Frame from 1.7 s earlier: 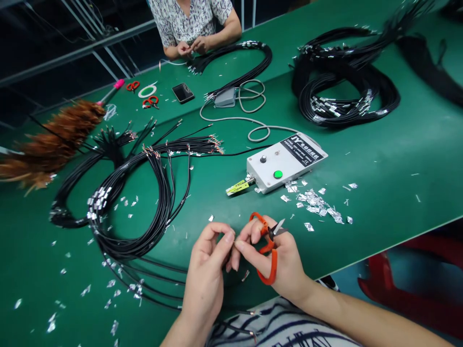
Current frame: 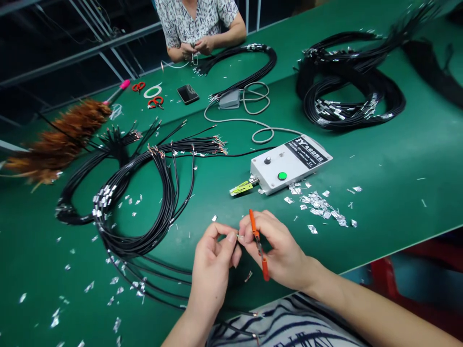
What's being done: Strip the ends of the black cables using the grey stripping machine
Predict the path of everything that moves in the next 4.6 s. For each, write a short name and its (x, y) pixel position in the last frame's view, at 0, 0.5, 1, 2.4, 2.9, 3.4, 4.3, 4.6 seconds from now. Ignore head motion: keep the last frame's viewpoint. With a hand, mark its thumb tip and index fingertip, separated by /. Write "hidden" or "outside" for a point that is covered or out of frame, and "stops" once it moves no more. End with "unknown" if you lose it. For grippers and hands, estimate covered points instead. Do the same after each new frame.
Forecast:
red-handled scissors: (259, 245) (273, 238) (266, 234) (257, 237) (259, 237) (271, 231) (267, 238) (258, 235)
black cable: (237, 242) (228, 239) (232, 242) (226, 246) (228, 245) (231, 243) (228, 245) (224, 246)
left hand: (239, 229)/(235, 239) (234, 223)/(227, 234) (238, 225)/(231, 239) (235, 227)/(226, 236) (236, 227)/(228, 237) (238, 225)/(231, 232) (237, 227)/(229, 234) (232, 228)/(225, 234)
right hand: (249, 238)/(249, 246) (251, 232)/(256, 235) (238, 233)/(249, 233) (240, 249)/(260, 235) (242, 245)/(263, 236) (244, 234)/(260, 236) (247, 235)/(253, 241) (239, 249)/(257, 230)

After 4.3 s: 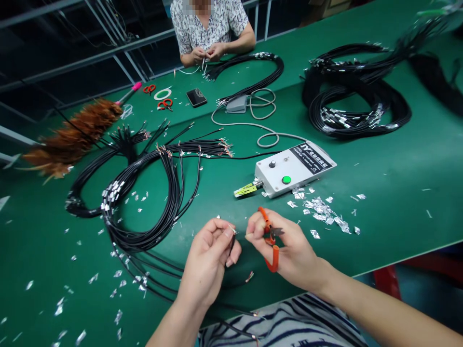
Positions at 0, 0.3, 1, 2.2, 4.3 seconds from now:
red-handled scissors: (271, 238) (263, 236) (265, 233) (249, 234) hidden
left hand: (242, 225)/(233, 232) (237, 225)/(229, 232) (240, 225)/(232, 232) (232, 230)/(225, 237) unknown
right hand: (251, 234)/(257, 241) (242, 247)/(260, 231) (250, 236)/(267, 227) (233, 238)/(247, 228) unknown

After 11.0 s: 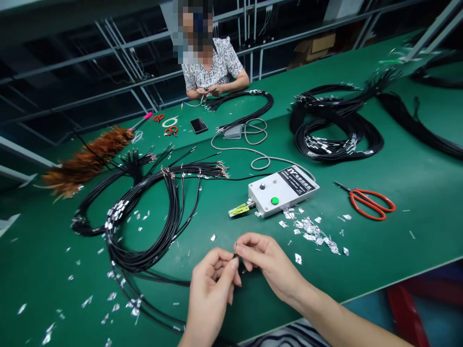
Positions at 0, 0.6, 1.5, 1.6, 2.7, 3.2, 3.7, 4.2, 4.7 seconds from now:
black cable: (234, 256) (235, 255) (234, 243) (235, 241) (226, 215) (227, 216) (226, 216) (218, 221) (173, 204)
black cable: (179, 282) (179, 282) (179, 282) (179, 282) (179, 282) (179, 282) (179, 282) (179, 282) (231, 292)
left hand: (243, 254)/(237, 268) (244, 251)/(244, 244) (236, 239)/(237, 251) (233, 236)/(234, 249) (228, 213)/(227, 220) (228, 213)/(226, 219) (228, 213)/(226, 219) (220, 217)/(217, 223) (177, 201)/(173, 201)
right hand: (232, 247)/(235, 253) (237, 248)/(242, 255) (238, 239)/(244, 241) (239, 230)/(247, 236) (243, 210)/(245, 208) (242, 209)/(243, 207) (295, 206)/(289, 205) (284, 216)/(278, 216) (249, 274)/(249, 282)

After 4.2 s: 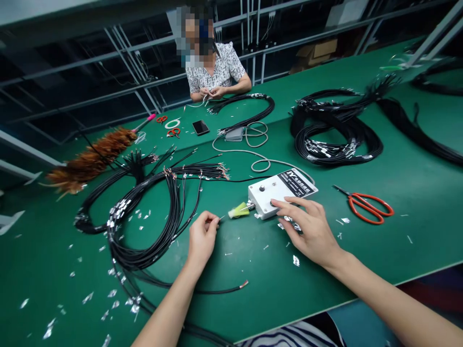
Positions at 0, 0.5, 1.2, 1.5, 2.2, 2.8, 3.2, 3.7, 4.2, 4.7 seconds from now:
black cable: (218, 221) (175, 203) hidden hidden hidden hidden hidden hidden hidden hidden
black cable: (224, 291) (228, 291) (223, 249) (221, 249) (219, 249) (226, 244) (224, 223) (225, 217) stops
left hand: (220, 218)/(218, 223) (179, 201)/(175, 200) (226, 248)/(232, 258) (224, 247)/(230, 259) unknown
right hand: (283, 218)/(277, 218) (247, 274)/(247, 282) (243, 252)/(231, 240) (239, 252)/(231, 239) (224, 248)/(230, 255) (236, 242)/(235, 238) (241, 214)/(240, 207) (243, 207)/(245, 211) (249, 208)/(246, 202) (286, 213)/(279, 216)

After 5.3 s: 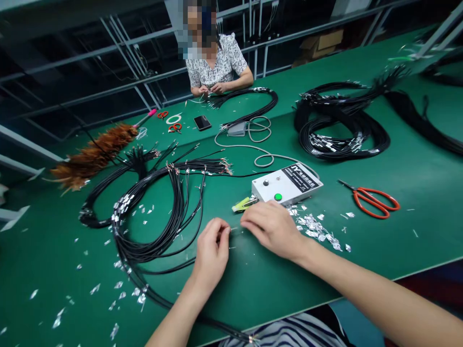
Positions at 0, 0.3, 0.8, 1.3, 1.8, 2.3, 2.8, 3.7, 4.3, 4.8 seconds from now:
black cable: (227, 232) (226, 218) (227, 212) (229, 209) (228, 210) (203, 205) (200, 203) (200, 203) hidden hidden
small bunch of black cables: (223, 327) (223, 327) (223, 327) (223, 327) (223, 327) (223, 327) (238, 339) (228, 294) hidden hidden
bunch of stripped black cables: hidden hidden hidden hidden hidden hidden (183, 212) (183, 212) (189, 202) (193, 236)
left hand: (232, 226)/(229, 235) (231, 214)/(226, 220) (231, 209)/(226, 214) (232, 207)/(228, 211) (232, 207)/(228, 212) (204, 196)/(203, 202) (235, 330)/(248, 334) (216, 249)/(218, 243) (195, 216)/(200, 210) (194, 247)/(199, 244)
right hand: (241, 218)/(242, 222) (246, 208)/(243, 202) (244, 211)/(244, 203) (244, 202)/(247, 206) (293, 204)/(286, 208) (286, 217)/(279, 218) (275, 256)/(267, 258) (262, 248)/(257, 251) (259, 242)/(256, 243) (258, 243)/(255, 243)

